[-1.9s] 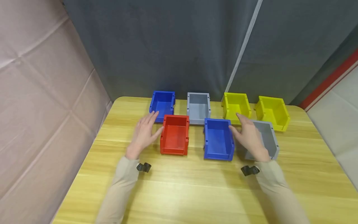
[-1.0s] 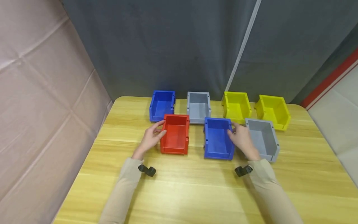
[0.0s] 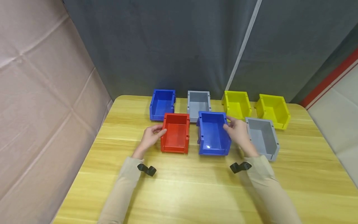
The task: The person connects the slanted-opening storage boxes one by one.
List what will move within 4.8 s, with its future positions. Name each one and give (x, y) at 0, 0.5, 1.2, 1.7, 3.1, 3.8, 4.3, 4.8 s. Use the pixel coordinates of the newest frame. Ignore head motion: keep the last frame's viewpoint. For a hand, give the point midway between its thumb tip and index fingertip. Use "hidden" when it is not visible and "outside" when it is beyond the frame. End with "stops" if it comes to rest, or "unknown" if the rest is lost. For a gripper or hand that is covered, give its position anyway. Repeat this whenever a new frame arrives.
blue storage bin: (214, 133) (206, 129) (205, 128) (205, 129) (202, 130) (202, 131) (202, 131) hidden
right hand: (227, 120) (220, 116) (219, 116) (220, 117) (190, 115) unknown

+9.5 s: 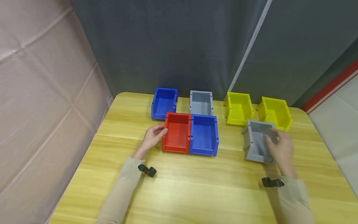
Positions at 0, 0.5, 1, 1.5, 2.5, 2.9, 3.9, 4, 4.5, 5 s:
gray storage bin: (260, 141) (260, 141) (260, 141) (255, 137) (236, 132) stops
right hand: (271, 133) (279, 137) (279, 137) (274, 131) (253, 124) (253, 124) (253, 125) (253, 125) (251, 125) (224, 120)

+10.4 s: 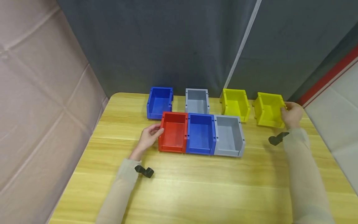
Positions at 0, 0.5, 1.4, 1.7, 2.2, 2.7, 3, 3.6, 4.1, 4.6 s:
yellow storage bin: (270, 110) (270, 110) (272, 110) (275, 109) (278, 110) (275, 116) (272, 123) (265, 130) (262, 131) (261, 133)
right hand: (288, 105) (288, 108) (289, 109) (294, 108) (299, 109) (297, 115) (294, 120) (287, 127) (283, 128) (280, 130)

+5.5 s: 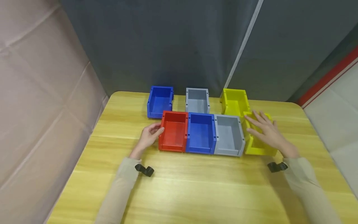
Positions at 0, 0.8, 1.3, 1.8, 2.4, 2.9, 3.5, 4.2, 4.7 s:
red storage bin: (173, 131) (173, 132) (167, 132) (157, 132) (148, 131) stops
blue storage bin: (201, 133) (201, 133) (195, 132) (184, 132) (175, 132) stops
gray storage bin: (229, 135) (229, 135) (223, 134) (212, 134) (203, 133) stops
yellow storage bin: (260, 134) (255, 137) (249, 135) (239, 135) (230, 134) stops
yellow storage bin: (235, 103) (235, 103) (235, 103) (235, 103) (235, 104) (235, 104) (248, 106) (267, 112) (266, 121)
left hand: (162, 127) (162, 127) (155, 127) (143, 127) (134, 127) stops
right hand: (247, 123) (243, 126) (252, 118) (256, 106) (252, 102) (249, 101) (262, 103) (285, 110) (285, 118)

